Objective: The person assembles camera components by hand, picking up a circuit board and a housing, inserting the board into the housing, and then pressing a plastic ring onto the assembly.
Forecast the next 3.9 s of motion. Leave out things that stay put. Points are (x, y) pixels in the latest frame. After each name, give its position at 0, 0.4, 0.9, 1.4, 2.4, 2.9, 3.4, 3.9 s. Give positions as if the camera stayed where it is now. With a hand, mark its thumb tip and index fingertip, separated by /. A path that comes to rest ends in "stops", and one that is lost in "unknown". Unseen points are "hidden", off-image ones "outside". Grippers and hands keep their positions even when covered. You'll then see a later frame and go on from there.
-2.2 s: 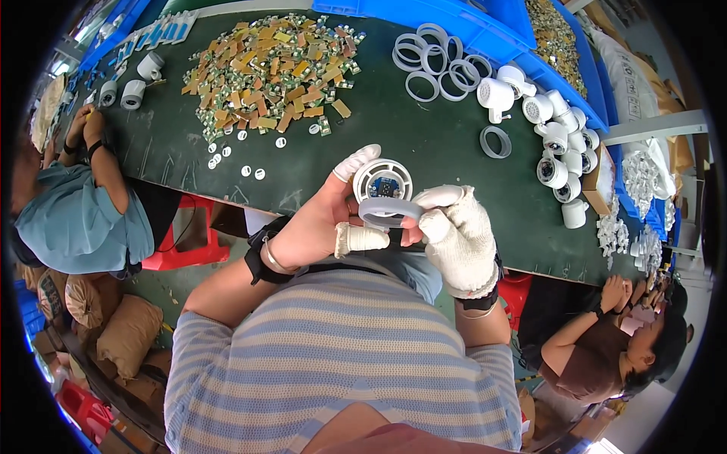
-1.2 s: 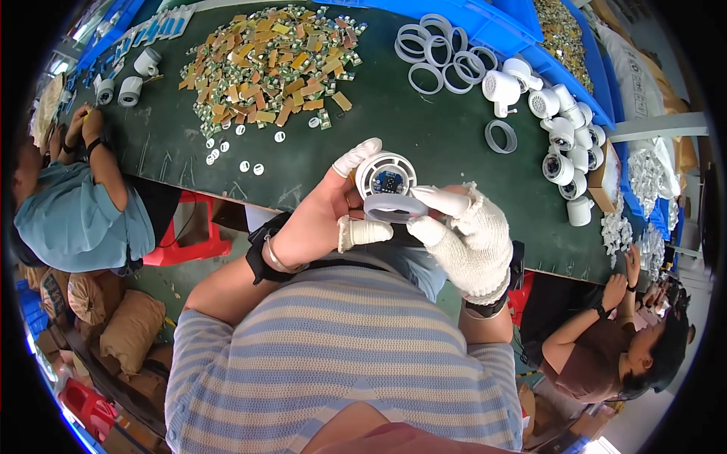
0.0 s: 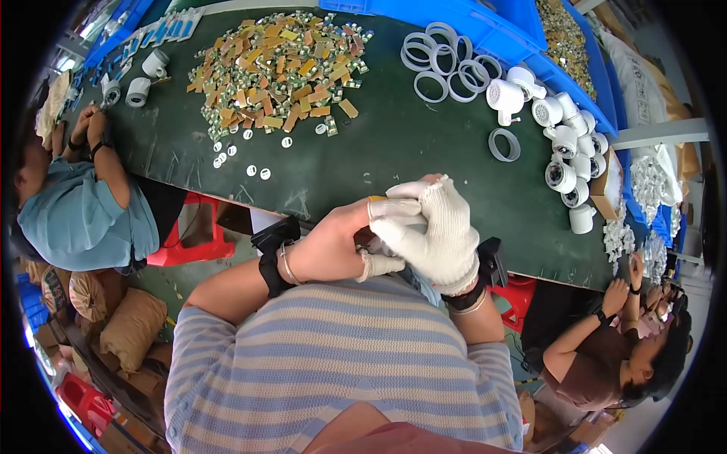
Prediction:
white camera housing: (395, 221) (451, 191) (424, 203) (428, 223) (424, 226) (421, 224) (420, 225) (408, 216)
gray plastic ring: (386, 238) (454, 185) hidden hidden hidden hidden hidden hidden
small circuit board: hidden (329, 116) (389, 185) (395, 219) (396, 230) stops
left hand: (398, 268)/(418, 206) (320, 130)/(332, 117) (379, 192)/(388, 173) (382, 230)/(393, 210) (384, 237)/(391, 223) (385, 235)/(393, 224) (387, 238)/(395, 226) (380, 237)/(389, 222)
right hand: (384, 223)/(395, 197) (453, 167)/(464, 158) (434, 209)/(437, 202) (413, 225)/(418, 222) (413, 231)/(415, 229) (409, 236)/(413, 230) (406, 241)/(410, 232) (399, 237)/(405, 228)

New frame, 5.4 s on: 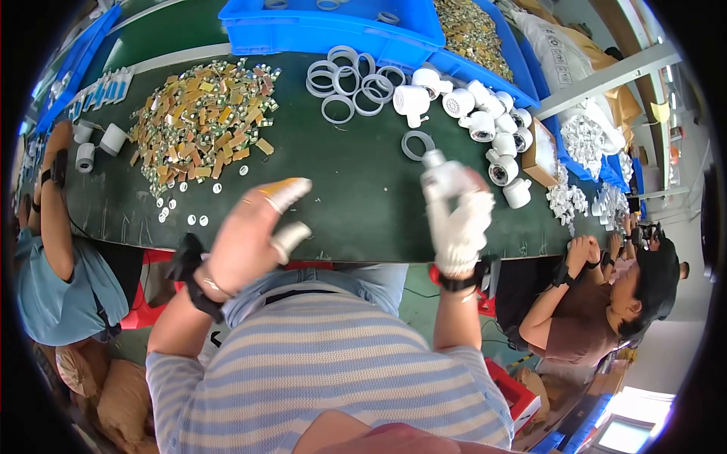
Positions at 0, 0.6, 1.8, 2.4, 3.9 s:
white camera housing: (445, 178) (262, 209) (280, 220) (358, 206) (328, 238)
gray plastic ring: (418, 145) (393, 158) (318, 232) (377, 197) hidden
small circuit board: hidden hidden hidden (273, 142) (329, 242)
left hand: (302, 236)/(304, 185) (295, 216)/(285, 171) (325, 265)/(310, 190) (271, 157)/(267, 145) (321, 259)/(320, 238)
right hand: (434, 189)/(450, 180) (397, 189)/(402, 175) (332, 237)/(343, 196) (365, 177)/(380, 171) (345, 245)/(347, 238)

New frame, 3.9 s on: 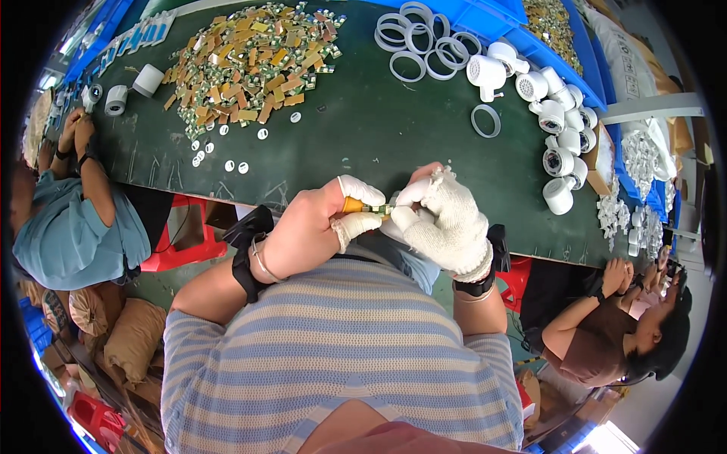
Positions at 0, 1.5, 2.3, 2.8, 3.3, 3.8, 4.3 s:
white camera housing: (407, 213) (383, 199) (150, 34) (132, 50) stops
white camera housing: (558, 196) (558, 196) (582, 197) (389, 201) (293, 186) (343, 200) (337, 183)
gray plastic ring: (407, 66) (407, 66) (407, 66) (407, 66) (379, 135) (387, 193) (380, 172)
left hand: (372, 227)/(373, 203) (363, 226)/(366, 210) (121, 68)/(117, 57) (357, 213)/(392, 202) (320, 215)/(321, 150) (328, 218)/(369, 192) (321, 209)/(364, 172)
right hand: (400, 215)/(405, 209) (385, 221)/(390, 210) (553, 172)/(565, 175) (420, 186)/(397, 166) (406, 158)/(399, 153) (412, 182)/(401, 164) (405, 207)/(406, 185)

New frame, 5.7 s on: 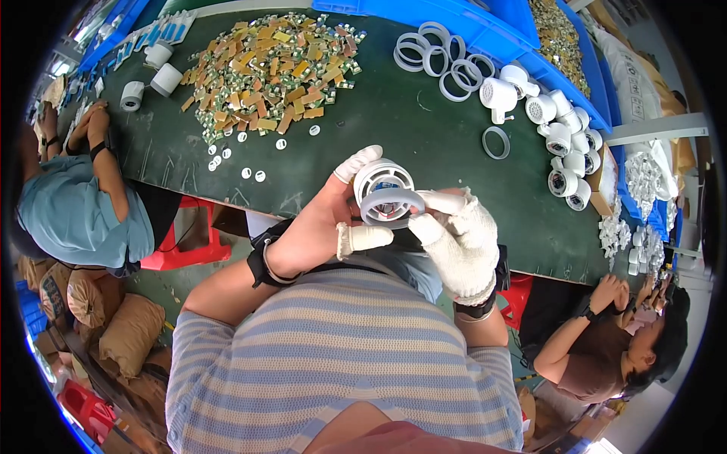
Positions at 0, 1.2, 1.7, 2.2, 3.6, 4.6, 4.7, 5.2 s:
white camera housing: (384, 187) (474, 193) (421, 211) (424, 216) (395, 215) (156, 115) (136, 89) (135, 95)
gray plastic ring: (392, 207) (475, 186) hidden hidden hidden hidden hidden hidden
small circuit board: hidden (319, 107) (370, 186) (379, 209) (375, 227) hidden hidden hidden
left hand: (385, 242)/(378, 151) (312, 122)/(315, 110) (358, 178)/(365, 163) (370, 214)/(379, 196) (361, 233)/(372, 221) (150, 105)/(144, 95) (162, 105)/(152, 89) (291, 195)/(293, 149)
right hand: (413, 223)/(419, 197) (459, 209)/(463, 199) (428, 209)/(430, 202) (399, 218)/(402, 216) (382, 238)/(391, 231) (415, 221)/(414, 199) (424, 224)/(426, 204) (575, 216)/(582, 219)

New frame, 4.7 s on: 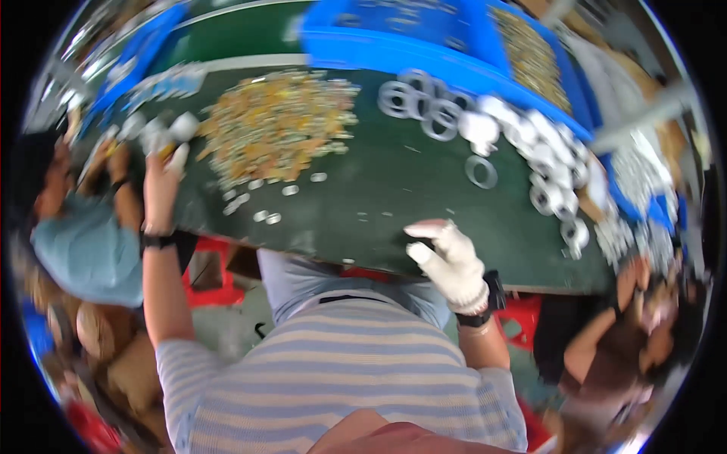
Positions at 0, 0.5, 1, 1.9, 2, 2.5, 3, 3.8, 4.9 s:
white camera housing: (575, 234) (572, 234) (359, 220) (360, 241) (361, 234) (374, 228) (375, 232) (394, 239) (422, 244)
gray plastic ring: (480, 173) (480, 173) (479, 171) (391, 221) (397, 221) (383, 251) (381, 256) (386, 251) hidden
left hand: (179, 153)/(169, 138) (299, 234)/(299, 194) (361, 228)/(359, 189) (350, 263)/(368, 224) (366, 252)/(369, 200) (373, 279)/(367, 196) (376, 285)/(370, 201) (393, 282)/(401, 218) (375, 245)/(382, 227)
right hand: (416, 250)/(416, 232) (564, 224)/(573, 226) (460, 187)/(469, 175) (396, 253)/(391, 239) (404, 255)/(400, 240) (405, 261)/(399, 244) (401, 263)/(395, 246) (382, 237)/(390, 213) (406, 250)/(405, 246)

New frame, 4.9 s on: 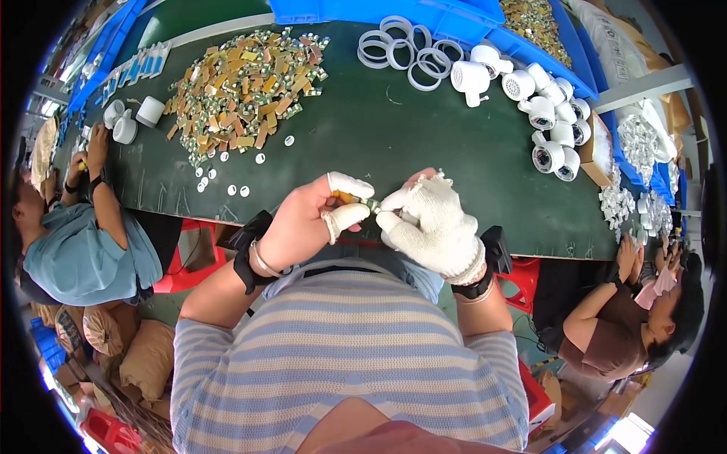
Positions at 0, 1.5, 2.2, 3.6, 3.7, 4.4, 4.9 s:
white camera housing: (409, 211) (401, 215) (397, 217) (137, 84) (128, 81) stops
white camera housing: hidden hidden hidden (567, 121) (567, 121) (360, 187) (304, 202)
small circuit board: (373, 205) (370, 218) (370, 228) hidden hidden hidden hidden
left hand: (356, 212)/(364, 192) (360, 230)/(362, 212) (361, 236)/(368, 221) (135, 115)/(123, 94) (160, 101)/(147, 79) (362, 208)/(352, 154) (306, 221)/(295, 170)
right hand: (391, 218)/(389, 213) (388, 222)/(390, 217) (383, 235)/(388, 227) (534, 123)/(542, 114) (548, 120)/(559, 111) (391, 47)/(419, 39) (411, 80)/(416, 68)

